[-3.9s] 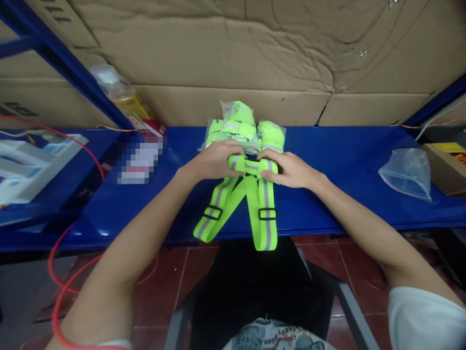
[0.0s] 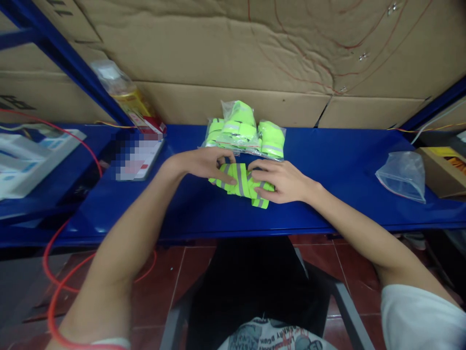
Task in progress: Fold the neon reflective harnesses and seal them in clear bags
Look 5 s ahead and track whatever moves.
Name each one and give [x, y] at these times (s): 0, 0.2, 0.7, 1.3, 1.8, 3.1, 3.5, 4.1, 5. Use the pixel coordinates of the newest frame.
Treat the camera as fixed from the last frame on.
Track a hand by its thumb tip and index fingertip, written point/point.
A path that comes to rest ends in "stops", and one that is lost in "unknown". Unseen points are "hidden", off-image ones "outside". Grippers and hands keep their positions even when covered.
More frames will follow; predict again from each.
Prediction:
neon reflective harness: [242, 181] [246, 179] [248, 173] [253, 171] [252, 168] [257, 159] [266, 165] [272, 174] [260, 173]
clear zip bag: [403, 176] [403, 176] [403, 176] [403, 176] [403, 176] hidden [346, 163] [307, 153] [277, 140]
left hand: [235, 185]/[234, 169] [238, 184]/[233, 167] [240, 183]/[236, 161] [249, 178]/[247, 171] [249, 179]/[246, 157] [253, 144]/[257, 144] [267, 152]/[267, 154] [274, 164]/[264, 173] [266, 164]/[257, 141]
right hand: [255, 189]/[253, 184] [258, 190]/[250, 164] [260, 186]/[253, 165] [265, 177]/[256, 156] [256, 176]/[250, 164] unknown

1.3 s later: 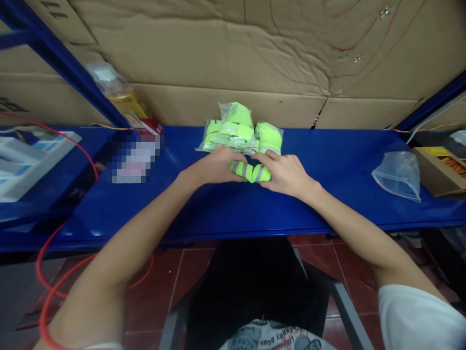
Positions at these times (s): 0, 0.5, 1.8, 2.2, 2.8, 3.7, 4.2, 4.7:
neon reflective harness: [250, 172] [250, 169] [254, 160] [264, 166] [269, 176] [258, 175] [256, 168] hidden
clear zip bag: [398, 175] [398, 175] hidden [342, 163] [303, 154] [273, 141] [274, 138] [278, 141]
left hand: [247, 179]/[245, 172] [247, 180]/[244, 159] [251, 145]/[254, 146] [265, 153]/[265, 155] [272, 165]/[262, 174] [263, 165]/[255, 142] [259, 161]/[251, 137] unknown
right hand: [262, 178]/[253, 158] [254, 177]/[247, 165] unknown

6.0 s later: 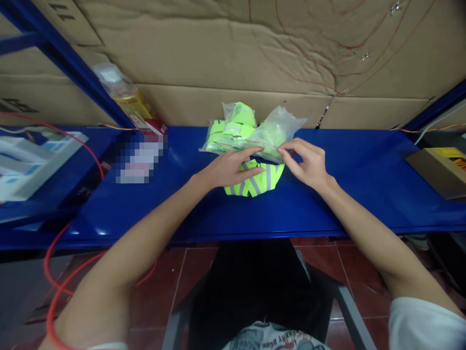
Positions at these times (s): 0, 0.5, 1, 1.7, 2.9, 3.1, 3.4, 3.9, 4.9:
neon reflective harness: [256, 178] [254, 176] [252, 170] [250, 161] [260, 160] [260, 158] [265, 153] [270, 152] [265, 152]
clear zip bag: [277, 133] [274, 140] [277, 135] [277, 125] [288, 129] [282, 133] [291, 128] [298, 121] [287, 118]
left hand: [263, 171]/[263, 149] [262, 164]/[262, 159] unknown
right hand: [280, 153]/[276, 155] [281, 154]/[285, 157] [283, 150]/[281, 152] [274, 158]/[271, 160] [262, 164]/[258, 151] [257, 172]/[256, 157] [262, 167]/[263, 156] [274, 170]/[270, 144] [268, 167]/[270, 136]

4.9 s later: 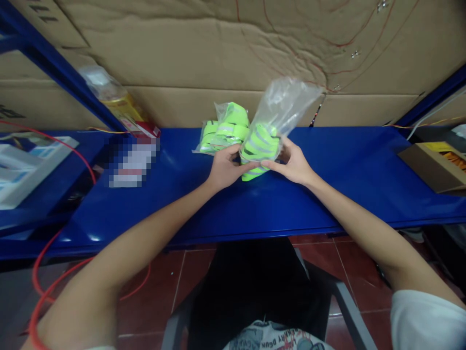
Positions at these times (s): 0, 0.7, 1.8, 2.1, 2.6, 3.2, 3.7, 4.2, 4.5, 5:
clear zip bag: [279, 117] [258, 122] [261, 118] [261, 120] [266, 123] [266, 117] [267, 123] [263, 120] [263, 123] [261, 116]
left hand: [261, 166]/[254, 154] [254, 148]/[254, 146] [256, 157]/[255, 143] [253, 156]/[253, 144] [258, 162]/[259, 152] [256, 157]/[260, 152] [257, 160]/[261, 155] [257, 157]/[258, 150] [263, 167]/[262, 154] [265, 169]/[264, 157]
right hand: [262, 166]/[264, 135] [265, 174]/[264, 131] [269, 151]/[268, 141] [272, 147]/[270, 142] [268, 153]/[273, 146] [271, 152]/[267, 143] [269, 149]/[265, 146] [276, 148]/[278, 131] [276, 151]/[277, 131] [281, 142]/[277, 127]

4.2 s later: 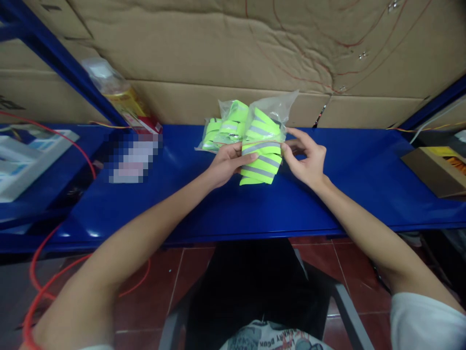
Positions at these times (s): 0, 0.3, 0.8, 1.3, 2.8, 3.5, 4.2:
neon reflective harness: [261, 148] [264, 152] [268, 155] [258, 142] [256, 140] [262, 138] [266, 140]
clear zip bag: [268, 120] [268, 122] [267, 115] [263, 123] [260, 128] [264, 131] [267, 133]
left hand: [262, 157]/[262, 149] [267, 167]/[266, 153] [269, 169]/[268, 157] [258, 149]/[251, 146] [252, 142]/[248, 144] [259, 157]/[243, 142] [259, 159]/[256, 137]
right hand: [280, 148]/[282, 131] [280, 150]/[281, 131] [286, 142]/[282, 127] [274, 154]/[269, 160] [267, 158]/[269, 140] [276, 150]/[272, 130] [271, 158]/[268, 138]

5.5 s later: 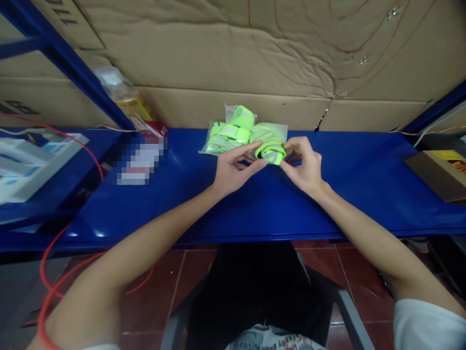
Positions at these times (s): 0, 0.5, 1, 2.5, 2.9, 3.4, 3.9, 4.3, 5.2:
neon reflective harness: [270, 147] [267, 147] [268, 149] [272, 171] [274, 174] [283, 170] [282, 172] [277, 178] [262, 191]
clear zip bag: [270, 141] [267, 142] [268, 146] [272, 169] [272, 172] [283, 169] [282, 171] [277, 177] [262, 189]
left hand: [267, 164]/[264, 143] [261, 158]/[262, 150] [262, 163]/[261, 147] [263, 166]/[259, 153] [267, 160]/[258, 168] [266, 170]/[264, 168] [264, 156]/[263, 153] [262, 157]/[258, 154] [262, 157]/[263, 166]
right hand: [276, 160]/[281, 146] [270, 165]/[273, 145] [269, 166]/[272, 153] [263, 174]/[270, 157] [264, 176]/[268, 159] [276, 165]/[279, 155] [279, 152]/[276, 152] [274, 154]/[268, 160] [271, 152]/[260, 168]

